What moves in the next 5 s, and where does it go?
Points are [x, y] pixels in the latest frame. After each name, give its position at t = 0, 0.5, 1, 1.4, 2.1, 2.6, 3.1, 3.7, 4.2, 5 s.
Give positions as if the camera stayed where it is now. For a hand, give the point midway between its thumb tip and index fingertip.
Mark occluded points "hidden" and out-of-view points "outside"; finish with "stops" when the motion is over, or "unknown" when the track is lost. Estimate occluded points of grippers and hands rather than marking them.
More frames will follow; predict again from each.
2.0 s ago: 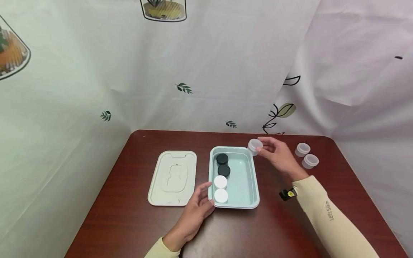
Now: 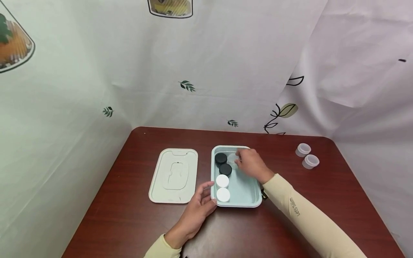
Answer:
small clear plastic jar: [310, 162] [310, 162] [310, 162] [310, 162] [310, 162] [312, 161] [309, 160] [309, 160] [309, 160] [294, 149]
right hand: [234, 159] [236, 161] [238, 154] [252, 148] [300, 152] [319, 157] [320, 157] [312, 158] [312, 160] [296, 150]

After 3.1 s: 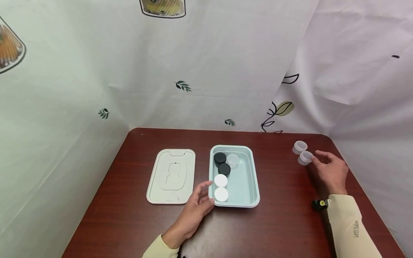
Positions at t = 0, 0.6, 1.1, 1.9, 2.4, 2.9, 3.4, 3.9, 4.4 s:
small clear plastic jar: [305, 158] [305, 158] [306, 158] [290, 147] [256, 153] [238, 162] [237, 164] [234, 167] [233, 169]
right hand: [317, 155] [309, 156] [309, 158] [292, 148] [256, 154] [237, 163] [237, 166] [233, 169] [235, 170]

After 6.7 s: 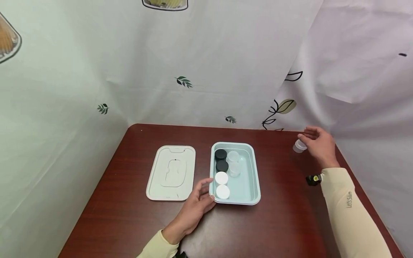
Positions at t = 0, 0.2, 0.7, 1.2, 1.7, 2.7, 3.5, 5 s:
small clear plastic jar: [300, 146] [300, 146] [301, 146] [300, 147] [295, 141] [252, 154] [238, 174] [237, 180]
right hand: [302, 131] [307, 134] [304, 142] [302, 143] [298, 138] [249, 154] [234, 175] [235, 182]

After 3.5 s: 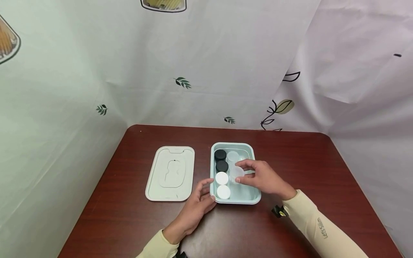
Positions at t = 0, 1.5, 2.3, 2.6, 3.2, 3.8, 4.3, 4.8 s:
left hand: [211, 191] [213, 190] [208, 188] [190, 185] [147, 183] [139, 189] stops
right hand: [234, 175] [234, 182] [227, 179] [210, 182] [179, 192] [184, 191] [187, 189] [187, 187]

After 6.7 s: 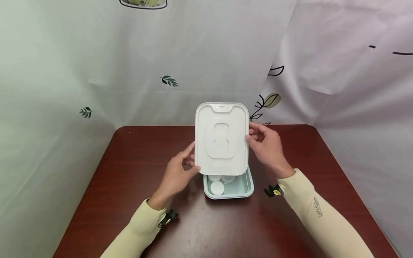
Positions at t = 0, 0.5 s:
white rectangular container lid: [221, 139] [231, 117]
left hand: [194, 156] [203, 135]
right hand: [246, 129] [257, 111]

